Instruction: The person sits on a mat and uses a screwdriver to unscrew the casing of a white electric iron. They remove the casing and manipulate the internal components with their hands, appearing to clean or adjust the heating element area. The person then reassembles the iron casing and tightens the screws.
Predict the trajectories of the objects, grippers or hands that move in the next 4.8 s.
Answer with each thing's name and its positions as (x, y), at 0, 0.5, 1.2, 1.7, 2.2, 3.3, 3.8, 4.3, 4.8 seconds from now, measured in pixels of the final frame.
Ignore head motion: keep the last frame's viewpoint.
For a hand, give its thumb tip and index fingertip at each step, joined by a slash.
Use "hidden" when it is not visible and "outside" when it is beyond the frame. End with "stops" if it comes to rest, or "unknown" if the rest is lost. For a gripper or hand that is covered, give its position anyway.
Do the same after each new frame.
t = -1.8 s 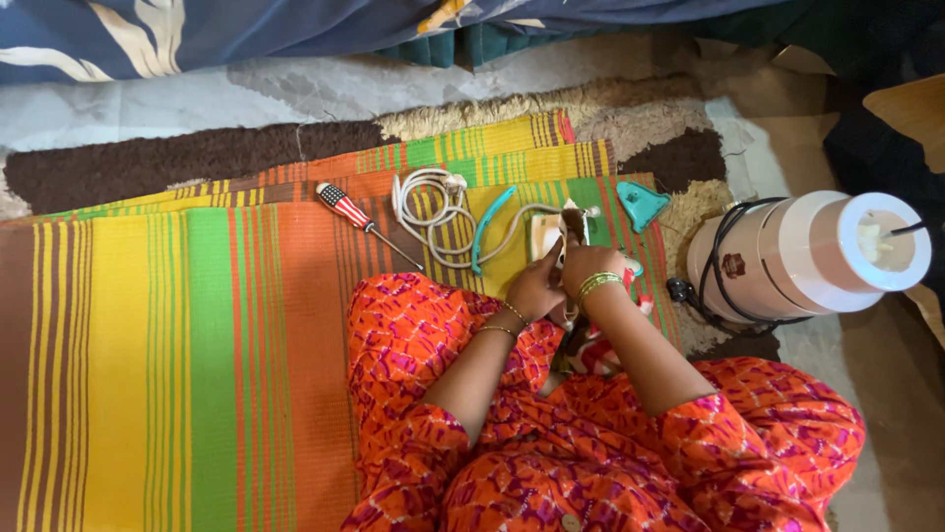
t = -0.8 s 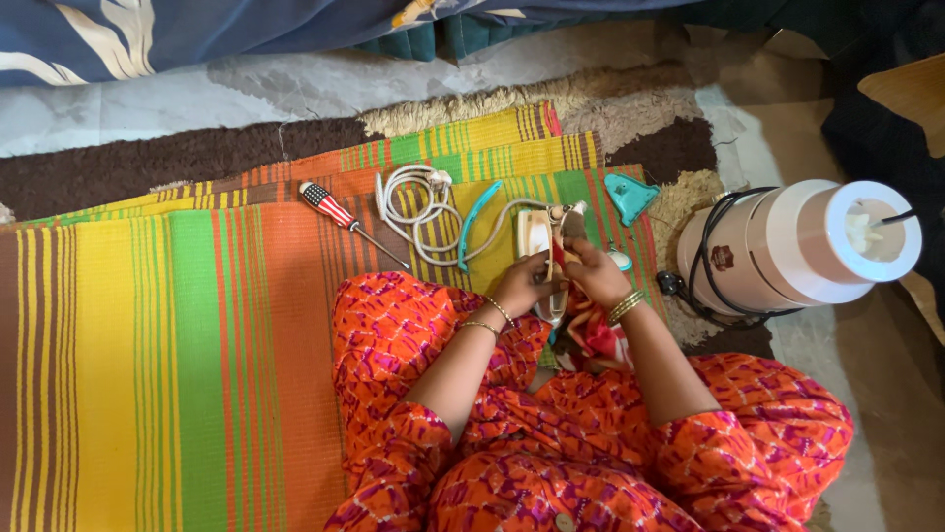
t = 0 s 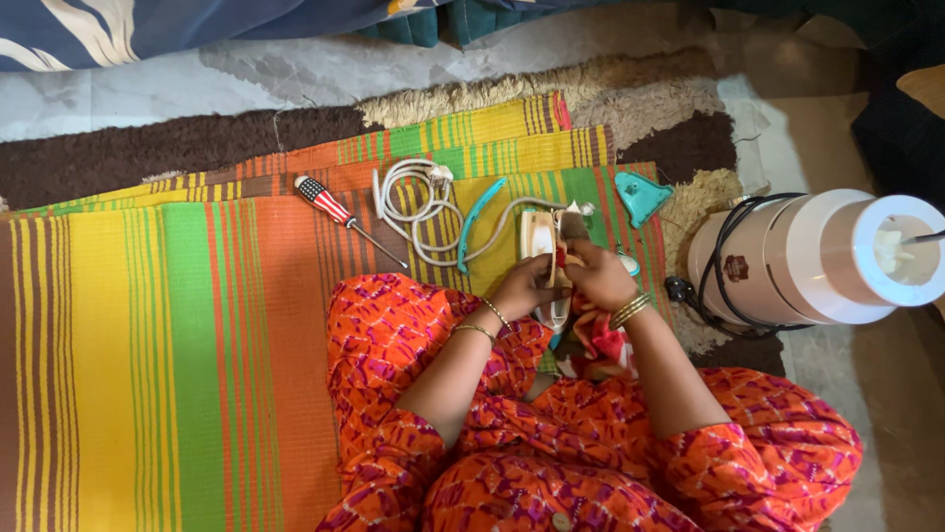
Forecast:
white electric iron: (551, 259) (554, 261) (573, 274) (573, 274) (574, 285) (555, 264) (558, 269) stops
red patterned cloth: (594, 325) (615, 291) (618, 336) (637, 309) (616, 330) (578, 358) stops
left hand: (565, 295)/(565, 265) (572, 291)/(559, 255) (596, 284)/(601, 267) (633, 317)/(634, 299) (562, 308)/(564, 272) (575, 313)/(547, 262) (573, 322)/(551, 266) stops
right hand: (570, 266)/(568, 246) (652, 223)/(635, 219) (604, 302)/(596, 289) (672, 241)/(653, 238) (639, 240)/(628, 238) (573, 261)/(565, 239) (571, 267)/(567, 237) stops

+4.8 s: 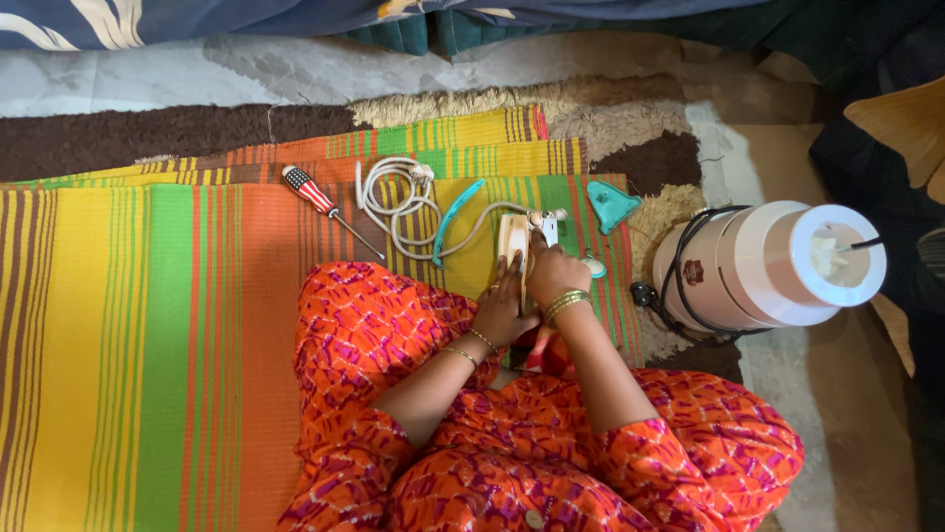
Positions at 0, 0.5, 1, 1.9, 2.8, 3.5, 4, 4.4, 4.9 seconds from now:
white electric iron: (526, 263) (527, 267) (529, 266) (529, 261) (526, 253) (520, 243) (518, 233) (520, 245) (535, 257)
red patterned cloth: (543, 350) (542, 352) (548, 347) (545, 349) (552, 325) (530, 336) (543, 331) (551, 336) (553, 339)
left hand: (541, 315)/(521, 260) (540, 320)/(523, 262) (542, 319)/(526, 263) (539, 319)/(528, 270) (540, 315)/(525, 260) (535, 300)/(524, 259) (539, 309)/(525, 260) (532, 314)/(525, 260) (513, 324)/(523, 264)
right hand: (538, 266)/(538, 234) (537, 263)/(538, 234) (540, 269)/(539, 236) (546, 303)/(536, 266) (544, 273)/(535, 256) (524, 285)/(533, 256) (530, 275)/(530, 256) (533, 270)/(530, 254) (547, 271)/(544, 241)

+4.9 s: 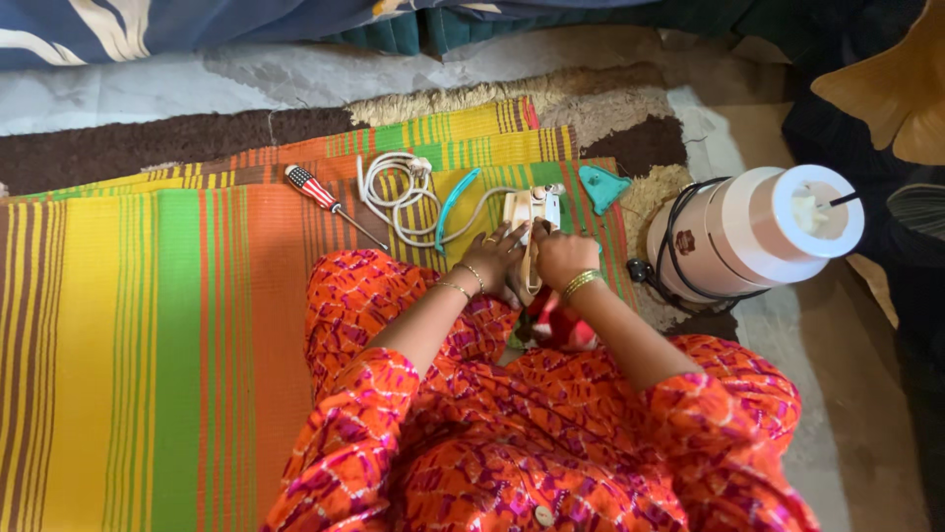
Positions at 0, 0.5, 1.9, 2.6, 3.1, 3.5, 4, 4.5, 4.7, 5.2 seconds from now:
white electric iron: (532, 239) (531, 231) (521, 214) (522, 209) (525, 212) (522, 210) (523, 214) stops
red patterned cloth: (555, 319) (563, 313) (565, 299) (569, 295) (567, 305) (560, 304) stops
left hand: (515, 308)/(521, 250) (521, 286)/(523, 238) (517, 268)/(520, 223) (516, 268)/(513, 217) (506, 272)/(515, 218) (518, 288)/(514, 217) (517, 277)/(514, 219) (506, 278)/(517, 223) (510, 281)/(517, 224) (520, 269)/(517, 227)
right hand: (544, 254)/(539, 226) (558, 252)/(558, 211) (521, 264)/(528, 225) (524, 267)/(528, 232) (532, 269)/(533, 245) (528, 266)/(532, 255) (526, 270)/(532, 262) stops

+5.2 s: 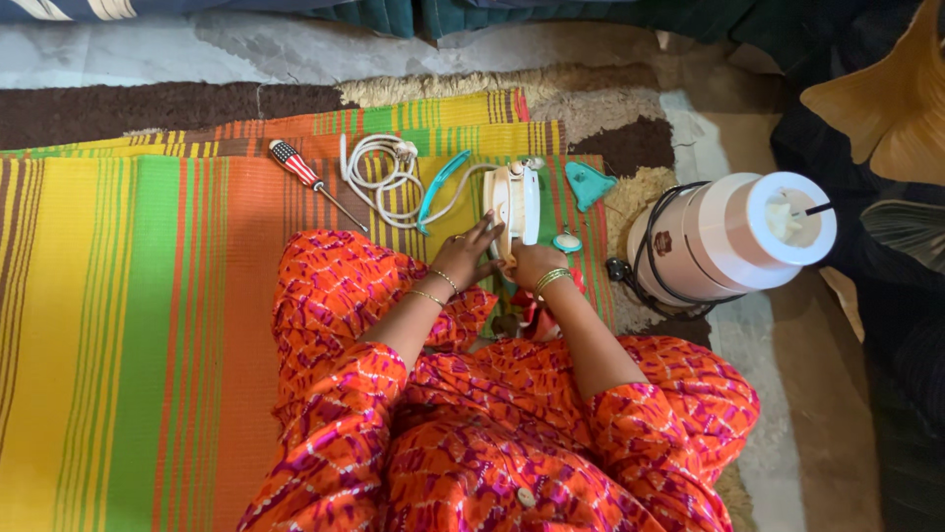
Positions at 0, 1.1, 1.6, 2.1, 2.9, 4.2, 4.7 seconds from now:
white electric iron: (512, 217) (518, 224) (518, 224) (518, 224) (518, 224) (511, 234) (506, 236)
red patterned cloth: (534, 309) (556, 304) (545, 307) (576, 292) (778, 359) (535, 255) (531, 244)
left hand: (501, 265)/(501, 223) (463, 237)/(462, 202) (360, 310)/(350, 297) (441, 251)/(451, 252) (762, 394)/(766, 389) (507, 245)/(507, 234) (513, 265)/(515, 252)
right hand: (503, 270)/(518, 256) (531, 254)/(547, 256) (526, 248)/(543, 251) (591, 231)/(610, 218) (907, 328)/(937, 325) (525, 230)/(525, 207) (528, 219)/(538, 206)

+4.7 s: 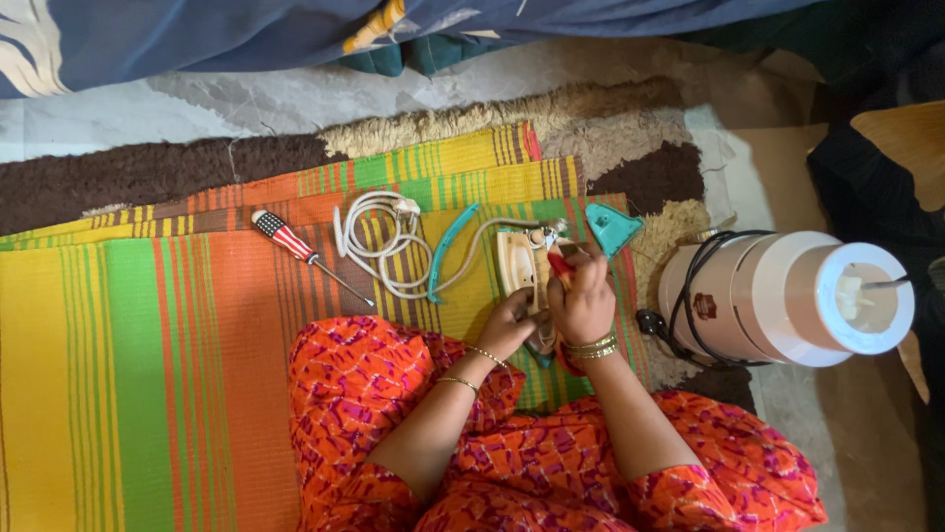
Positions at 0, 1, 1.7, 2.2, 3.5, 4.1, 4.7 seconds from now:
white electric iron: (534, 285) (537, 298) (556, 315) (547, 324) (547, 324) (547, 324) (538, 312)
red patterned cloth: (565, 303) (569, 358) (596, 368) (596, 387) (580, 331) (328, 418) (469, 355)
left hand: (543, 315)/(544, 295) (543, 313)/(532, 312) (543, 307)/(537, 286) (575, 320)/(570, 316) (477, 322)/(524, 357) (109, 450)/(134, 412) (545, 329)/(538, 291)
right hand: (560, 272)/(572, 257) (550, 285)/(553, 273) (577, 311)/(579, 300) (599, 320)/(610, 317) (636, 338)/(634, 318) (564, 305)/(574, 294) (547, 296)/(553, 293)

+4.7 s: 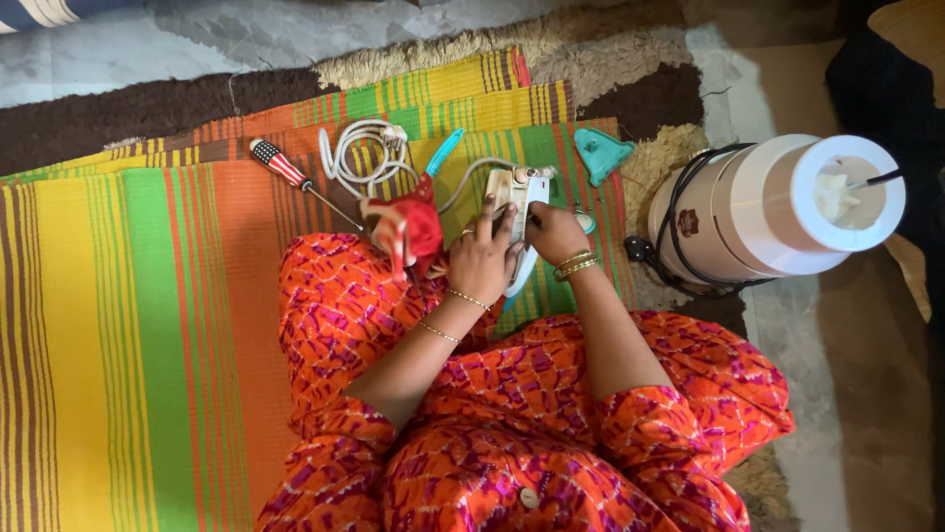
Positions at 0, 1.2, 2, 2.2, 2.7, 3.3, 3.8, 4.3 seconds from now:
white electric iron: (515, 229) (518, 230) (520, 234) (517, 236) (519, 244) (521, 254) stops
left hand: (519, 243)/(512, 205) (509, 212)/(499, 210) (518, 223)/(521, 194) (517, 225)/(518, 205) (515, 229)/(515, 215) (516, 256)/(515, 234) (517, 244)/(510, 233) (506, 250)/(510, 226)
right hand: (528, 221)/(535, 219) (526, 220)/(533, 216) (529, 222)/(534, 218) (539, 206)/(542, 208) (541, 194)/(534, 210) (521, 208)/(525, 231) (522, 212)/(524, 232) (521, 208)/(517, 231)

